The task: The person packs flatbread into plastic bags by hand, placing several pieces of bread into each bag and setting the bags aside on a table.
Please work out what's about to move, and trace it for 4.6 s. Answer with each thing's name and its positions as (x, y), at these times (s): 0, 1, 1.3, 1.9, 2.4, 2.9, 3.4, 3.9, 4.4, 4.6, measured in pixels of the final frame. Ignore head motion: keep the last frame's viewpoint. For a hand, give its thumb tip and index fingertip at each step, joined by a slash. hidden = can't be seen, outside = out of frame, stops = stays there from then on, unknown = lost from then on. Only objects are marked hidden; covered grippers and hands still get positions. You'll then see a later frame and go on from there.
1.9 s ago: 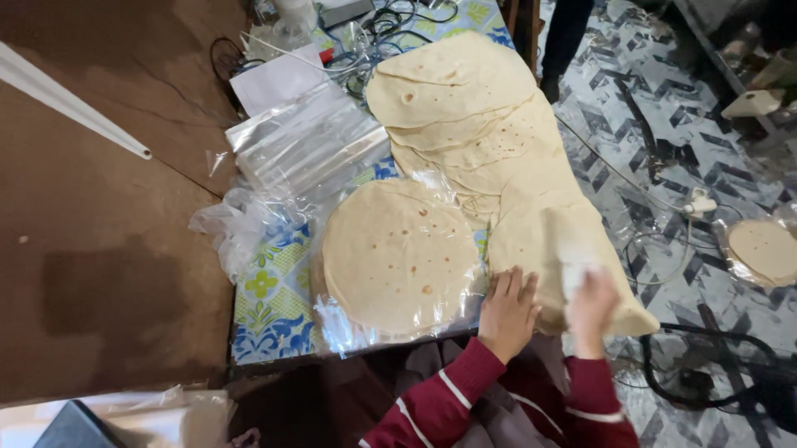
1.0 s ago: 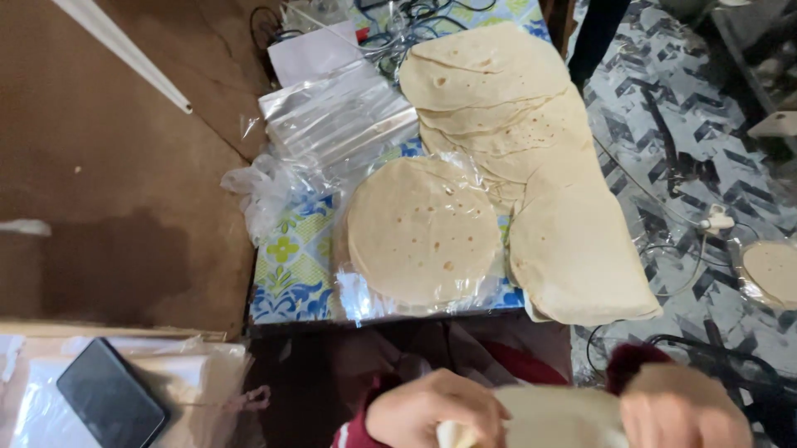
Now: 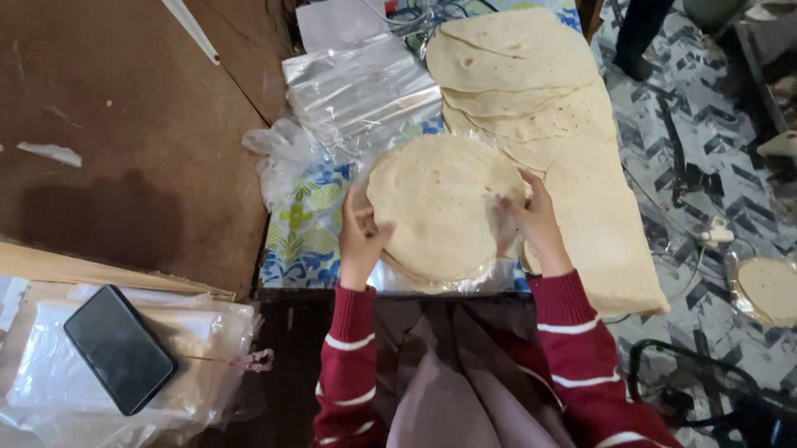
clear plastic sheet: hidden (387, 192) (436, 244) (465, 234) (484, 148) (451, 220) (452, 326) (446, 208) (439, 214) (436, 215)
left hand: (389, 221)/(354, 190) (409, 221)/(412, 217) (469, 292)/(442, 272) (485, 289)/(478, 221) (399, 157)/(419, 119) (428, 274)/(451, 234) (440, 343)/(460, 281) (391, 182)/(394, 182) (380, 173)/(375, 165) (365, 174)/(361, 175)
right hand: (500, 200)/(513, 170) (452, 251)/(470, 198) (486, 241)/(479, 224) (469, 248)/(464, 199) (550, 161)/(538, 137) (551, 192)/(485, 199) (515, 373)/(524, 383) (524, 178)/(510, 154) (495, 183)/(506, 146) (504, 180)/(521, 143)

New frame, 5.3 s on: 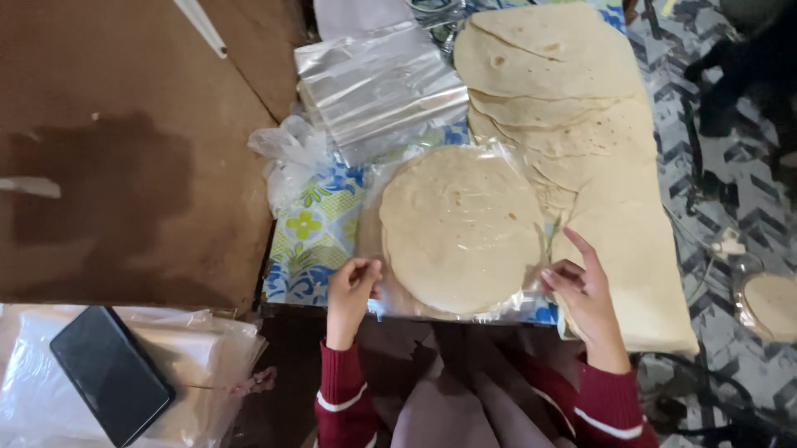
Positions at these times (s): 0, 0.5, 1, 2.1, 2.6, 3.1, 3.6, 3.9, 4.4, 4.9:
round flatbread: (629, 271) (629, 271) (629, 271) (629, 271) (629, 271) (629, 271) (629, 271) (629, 271) (629, 271) (643, 291)
left hand: (377, 265)/(379, 268) (385, 283)/(383, 278) (421, 222)/(399, 189) (389, 226)/(383, 207) (385, 224)/(380, 207) (386, 231)/(378, 203) (390, 226)/(381, 203) (386, 225)/(377, 202) (321, 235)/(339, 215) (323, 232)/(342, 216)
right hand: (545, 275)/(563, 233) (535, 287)/(544, 255) (549, 237)/(591, 193) (540, 254)/(554, 222) (528, 249)/(547, 217) (537, 244)/(539, 214) (539, 242)/(540, 218) (538, 243)/(548, 219) (567, 279)/(582, 264) (584, 285)/(589, 275)

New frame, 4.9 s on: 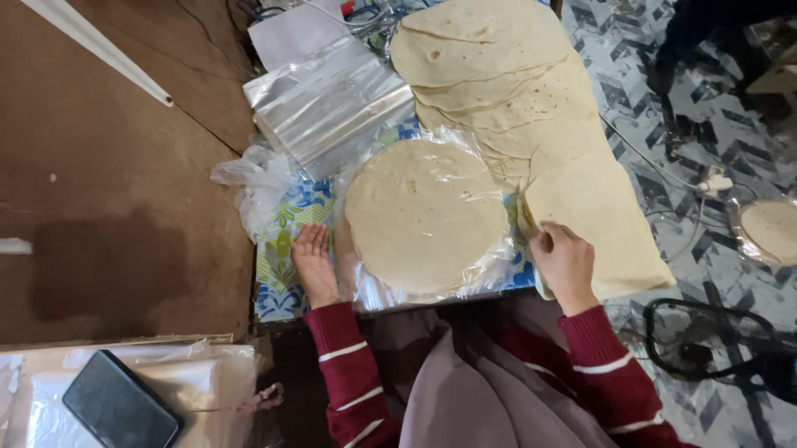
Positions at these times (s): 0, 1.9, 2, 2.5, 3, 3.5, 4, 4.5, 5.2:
round flatbread: (594, 227) (464, 320) (411, 237) (400, 204) (400, 217) stops
bunch of clear plastic sheets: hidden hidden hidden hidden hidden hidden (296, 111) (352, 209) (351, 212)
left hand: (292, 245)/(308, 226) (382, 332)/(363, 332) (352, 232)/(323, 212) (352, 208)/(328, 191) (326, 180)/(327, 167) (327, 176)/(324, 167) (283, 141)/(286, 138) (393, 266)/(394, 260) (385, 271)/(374, 237)
right hand: (541, 235)/(544, 225) (594, 190)/(601, 156) (533, 159)/(537, 130) (473, 179)/(483, 142) (421, 241)/(416, 207) (421, 240)/(416, 206) (419, 237)/(416, 203) (408, 235)/(400, 226) (383, 248)/(376, 246)

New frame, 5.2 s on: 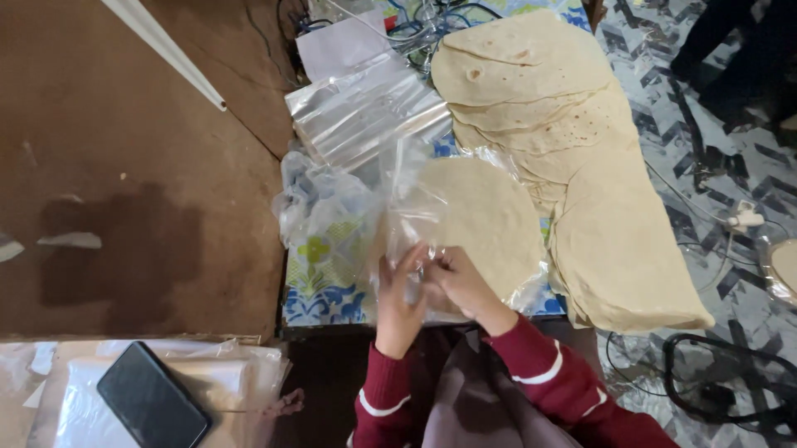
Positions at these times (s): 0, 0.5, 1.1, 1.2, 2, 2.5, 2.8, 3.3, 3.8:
bunch of clear plastic sheets: (392, 224) (388, 234) (274, 201) (283, 194) (320, 182) stops
clear plastic sheet: hidden hidden (559, 214) (639, 197) (515, 277) (410, 398) (455, 262) (458, 231) (453, 235)
left hand: (424, 286)/(416, 251) (413, 283)/(388, 251) (267, 208)/(249, 210) (287, 179)/(271, 178) (398, 234)/(398, 200) (326, 242)/(339, 225) (316, 230)/(395, 217) (382, 221)/(382, 223) (378, 266)/(379, 266)
right hand: (422, 262)/(414, 260) (407, 271)/(403, 266) (614, 201)/(597, 213) (656, 204)/(642, 212) (544, 274)/(517, 280) (482, 362)/(457, 404) (531, 191)/(495, 186) (515, 207)/(520, 195) (531, 261)/(541, 219)

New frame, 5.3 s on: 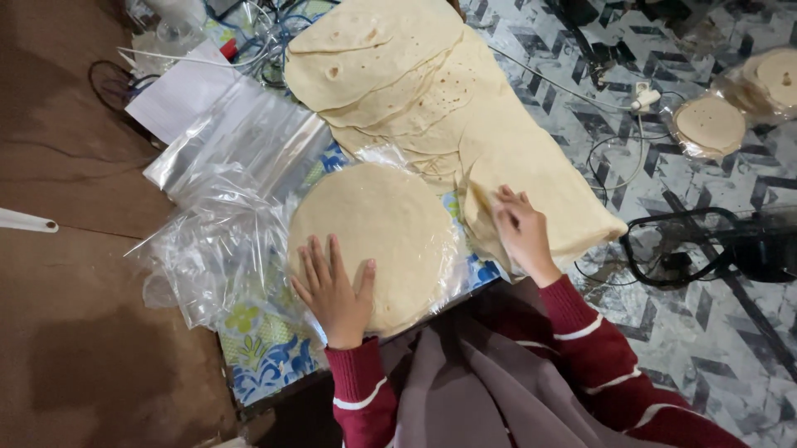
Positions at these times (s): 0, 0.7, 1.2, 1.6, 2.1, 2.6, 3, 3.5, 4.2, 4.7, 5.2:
round flatbread: (545, 205) (539, 199) (643, 183) (591, 232) (382, 234) (368, 238) (360, 252) stops
bunch of clear plastic sheets: (218, 249) (218, 249) (218, 249) (218, 249) (218, 249) (218, 249) (218, 249) (218, 249) (217, 266) (202, 275) (211, 284)
left hand: (371, 264)/(330, 237) (500, 286)/(486, 250) (537, 268)/(505, 226) (552, 297)/(489, 223) (345, 284)/(338, 284) (328, 280)/(329, 275) (348, 295)/(329, 294) (402, 319)/(380, 308) (280, 287)/(260, 277) (260, 302)/(258, 303) (239, 319)/(249, 317)
right hand: (498, 207)/(494, 204) (477, 237)/(469, 205) (653, 189)/(643, 168) (668, 186)/(650, 167) (460, 202)/(449, 185) (431, 189)/(430, 169) (413, 233)/(410, 197) (383, 264)/(369, 232) (379, 264)/(361, 234) (373, 265)/(357, 233) (374, 270)/(360, 238)

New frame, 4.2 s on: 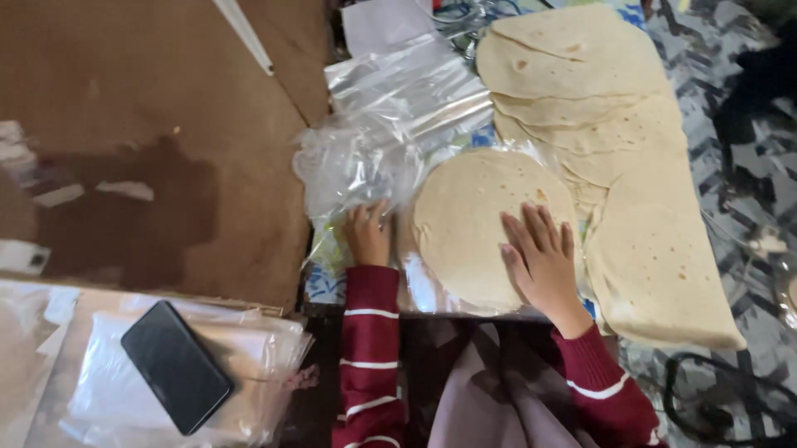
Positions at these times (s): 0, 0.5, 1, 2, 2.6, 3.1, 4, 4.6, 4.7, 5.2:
bunch of clear plastic sheets: (359, 172) (348, 171) (350, 183) (321, 181) (363, 179) (363, 179) (311, 164) (335, 187) stops
clear plastic sheet: hidden hidden hidden hidden (545, 273) (552, 310) (507, 255) (492, 244) (490, 236) (496, 241)
left hand: (389, 220)/(381, 201) (369, 221)/(367, 221) (347, 224)/(353, 228) (322, 216)/(311, 212) (525, 298)/(527, 211) (414, 104)/(370, 86) (392, 186)/(366, 129) (442, 200)/(426, 167) (434, 203)/(406, 167) (415, 245)/(386, 216)

